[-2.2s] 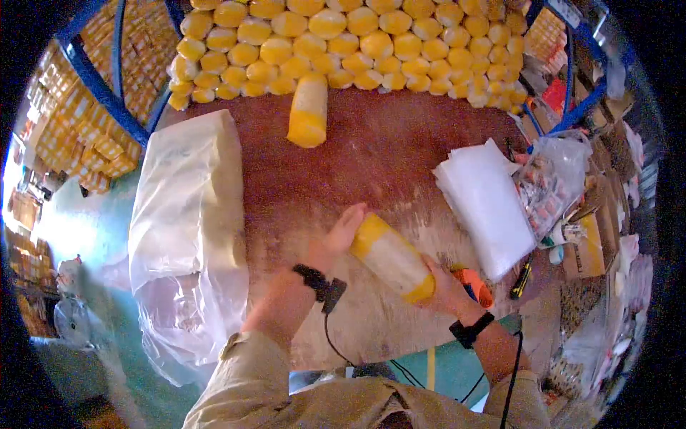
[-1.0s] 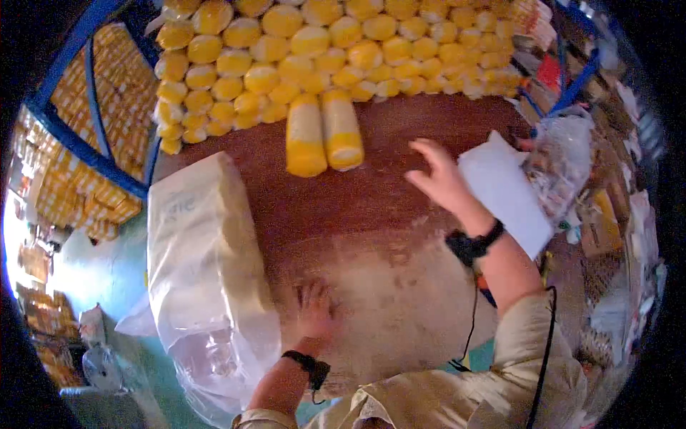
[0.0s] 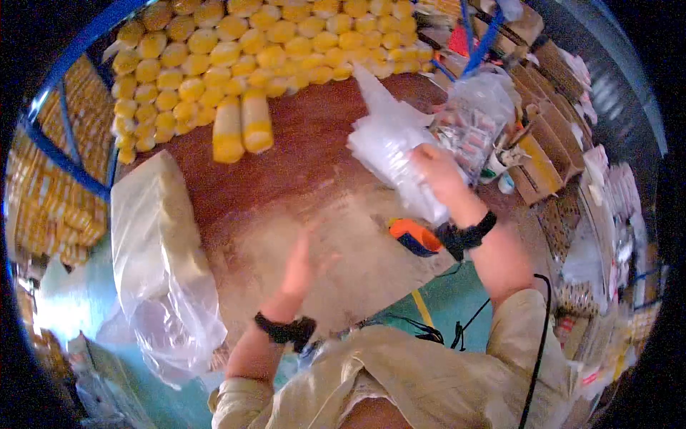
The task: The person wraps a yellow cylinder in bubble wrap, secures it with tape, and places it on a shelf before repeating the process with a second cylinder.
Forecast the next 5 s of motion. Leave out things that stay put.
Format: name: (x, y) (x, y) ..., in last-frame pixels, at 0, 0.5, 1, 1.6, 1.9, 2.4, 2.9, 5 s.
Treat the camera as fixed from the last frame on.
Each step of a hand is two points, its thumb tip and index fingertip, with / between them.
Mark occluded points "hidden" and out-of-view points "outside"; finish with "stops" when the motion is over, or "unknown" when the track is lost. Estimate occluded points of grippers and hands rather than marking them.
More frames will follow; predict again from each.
clear bubble wrap bag: (394, 134) (258, 217) outside outside outside (123, 411) (83, 210) (263, 276)
pale yellow cylinder: hidden hidden hidden (153, 298) (143, 309) (134, 337) (377, 326) (294, 326)
left hand: (334, 254)/(320, 221) (244, 286)/(220, 272) outside outside outside (82, 397)/(81, 397) (170, 265)/(163, 256) (285, 330)/(288, 324)
right hand: (410, 155)/(409, 157) (266, 248)/(270, 241) (171, 351)/(165, 346) (138, 292)/(125, 268) (141, 316)/(125, 285) (134, 348)/(122, 310) (417, 303)/(347, 307) (298, 312)/(296, 322)

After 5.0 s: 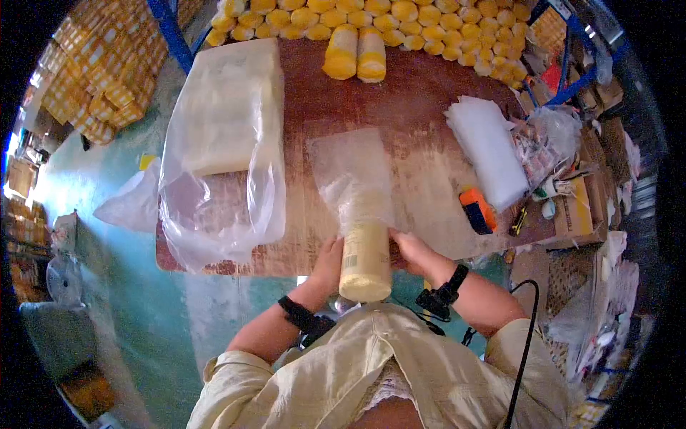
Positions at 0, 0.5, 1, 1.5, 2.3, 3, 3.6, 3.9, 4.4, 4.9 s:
clear bubble wrap bag: (352, 184) (365, 194) (350, 193) (386, 202) (375, 195) (380, 188) (384, 187) (379, 182) (374, 164) (382, 134)
pale yellow cylinder: (366, 245) (354, 206) (324, 192) (373, 198) (370, 195) (377, 188) (380, 186) (375, 182) (371, 164) (377, 134)
orange and blue tape dispenser: (477, 210) (477, 210) (477, 210) (477, 210) (477, 210) (477, 210) (479, 209) (464, 199) (425, 197) (418, 175)
left hand: (352, 247)/(354, 243) (365, 261)/(373, 264) (300, 184)/(294, 136) (366, 198)/(369, 193) (338, 185)/(338, 178) (381, 205)/(403, 178) (380, 202)/(400, 178) (383, 195)/(403, 175) (387, 185)/(395, 153) (379, 157)/(397, 134)
right hand: (384, 228)/(372, 240) (416, 184)/(412, 198) (413, 154)/(419, 160) (442, 193)/(442, 172) (409, 191)/(407, 187) (425, 216)/(422, 208) (474, 224)/(484, 217) (466, 216)/(467, 211) (425, 204)/(417, 208) (418, 178)/(412, 182)

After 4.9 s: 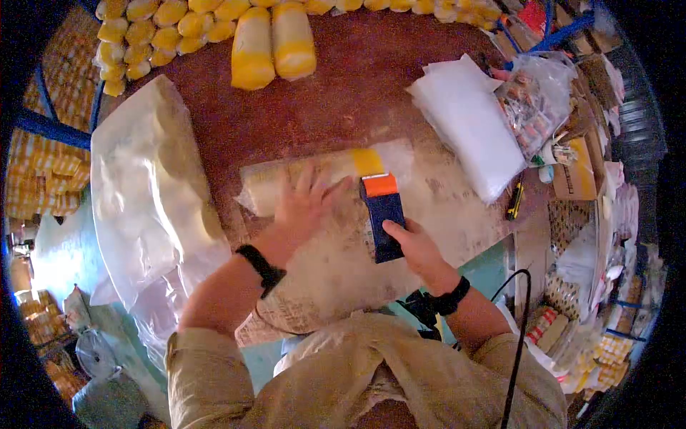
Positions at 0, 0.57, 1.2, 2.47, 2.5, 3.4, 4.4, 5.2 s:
clear bubble wrap bag: (324, 175) (320, 138) (331, 103) (324, 175) (322, 177) (298, 170) (387, 204) (324, 197)
pale yellow cylinder: (316, 177) (312, 138) (324, 104) (319, 180) (317, 183) (294, 175) (384, 214) (323, 203)
orange and blue tape dispenser: (384, 217) (375, 193) (362, 166) (405, 249) (403, 251) (322, 244) (419, 277) (374, 263)
left hand: (328, 207)/(343, 172) (312, 164)/(336, 131) (317, 109)/(332, 85) (303, 236)/(291, 190) (296, 241)/(286, 199) (273, 231)/(249, 201) (400, 208)/(384, 171) (283, 203)/(295, 196)
right hand: (384, 222)/(378, 222) (378, 192)/(369, 197) (364, 165)/(353, 173) (423, 243)/(405, 250) (422, 246)/(402, 251) (324, 247)/(324, 248) (423, 285)/(423, 276) (382, 271)/(388, 265)

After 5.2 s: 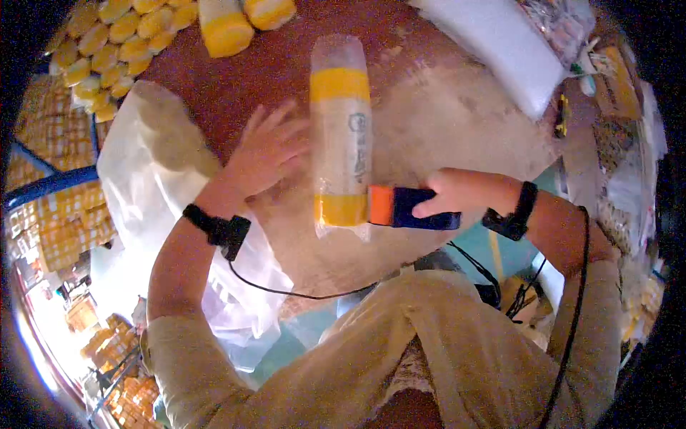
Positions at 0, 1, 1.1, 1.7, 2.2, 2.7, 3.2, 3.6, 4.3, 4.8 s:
clear bubble wrap bag: (341, 139) (262, 162) (261, 164) (266, 160) (263, 158) (272, 158) (281, 224) (315, 241) (311, 254) (279, 256)
pale yellow cylinder: (341, 147) (263, 165) (262, 167) (267, 164) (264, 163) (274, 165) (292, 242) (319, 247) (311, 254) (279, 256)
orange and blue tape dispenser: (414, 207) (346, 199) (350, 197) (354, 200) (358, 214) (423, 136) (423, 136) (423, 136) (423, 136) (399, 142)
left hand: (296, 159)/(307, 147) (279, 172)/(267, 149) (279, 167)/(264, 138) (273, 166)/(246, 126) (270, 168)/(229, 131) (275, 133)/(235, 110) (273, 203)/(219, 157) (315, 259)/(254, 209) (304, 255)/(276, 250) (263, 269)/(256, 260)
right hand: (424, 216)/(432, 206) (346, 209)/(366, 181) (347, 209)/(366, 182) (345, 207)/(351, 185) (354, 223)/(365, 195) (349, 149)/(355, 117) (260, 201)/(263, 136) (337, 227)/(329, 184) (289, 230)/(279, 201) (427, 145)/(431, 124)

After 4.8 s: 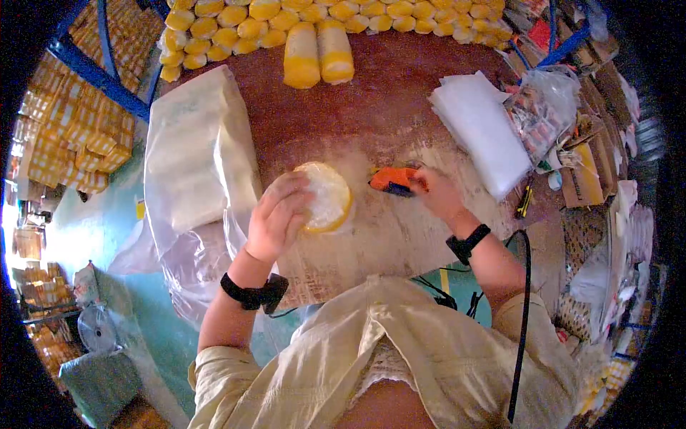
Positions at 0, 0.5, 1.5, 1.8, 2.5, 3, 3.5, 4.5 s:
clear bubble wrap bag: (322, 199) (320, 182) (325, 213) (322, 179) (320, 166) (325, 182) (326, 189) (372, 167)
pale yellow cylinder: (322, 199) (320, 182) (325, 213) (322, 179) (320, 166) (323, 179) (325, 186) (370, 164)
orange and blue tape dispenser: (397, 180) (410, 174) (365, 207) (390, 225) (339, 141) (367, 206) (395, 272) (414, 225)
left hand: (303, 209)/(308, 195) (324, 209)/(311, 173) (352, 226)/(333, 199) (337, 188)/(307, 149) (301, 124)/(293, 115) (296, 141)/(291, 135) (292, 140)/(290, 134) (370, 185)/(393, 157)
right hand: (414, 188)/(419, 176) (418, 198)/(422, 176) (390, 196)/(385, 204) (421, 228)/(408, 227) (344, 127)/(338, 140) (384, 205)/(376, 216) (411, 283)/(404, 283) (429, 230)/(416, 225)

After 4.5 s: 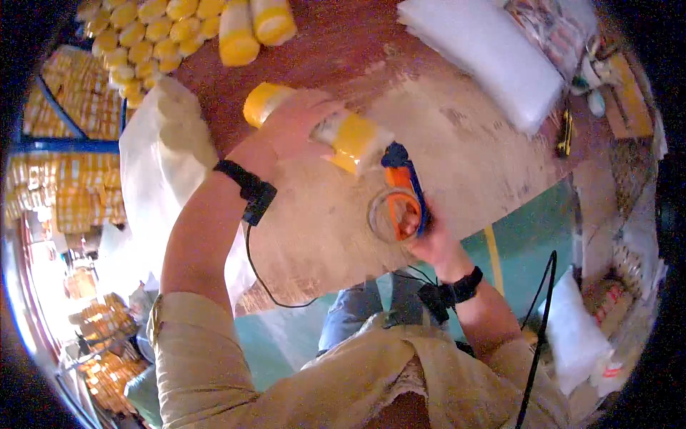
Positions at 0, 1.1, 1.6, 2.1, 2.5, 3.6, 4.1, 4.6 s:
clear bubble wrap bag: (319, 129) (322, 156) (324, 157) (333, 148) (321, 153) (257, 161) (248, 164) (242, 159)
pale yellow cylinder: (315, 127) (321, 158) (323, 159) (333, 148) (321, 153) (257, 161) (248, 164) (242, 159)
orange and blue tape dispenser: (400, 195) (300, 220) (322, 230) (334, 274) (329, 256) (314, 257) (331, 201) (316, 187)
left hand: (327, 152)/(345, 107) (336, 141)/(345, 103) (320, 151)/(339, 167) (312, 142)/(351, 117) (298, 149)/(323, 124) (288, 188)/(241, 151) (264, 188)/(231, 169) (260, 189)/(229, 171)
right hand: (427, 197)/(406, 193) (319, 222)/(303, 223) (344, 223)/(325, 227) (351, 277)/(329, 277) (338, 251)/(323, 252) (310, 262)/(325, 242) (339, 216)/(345, 196) (331, 200)/(340, 180)

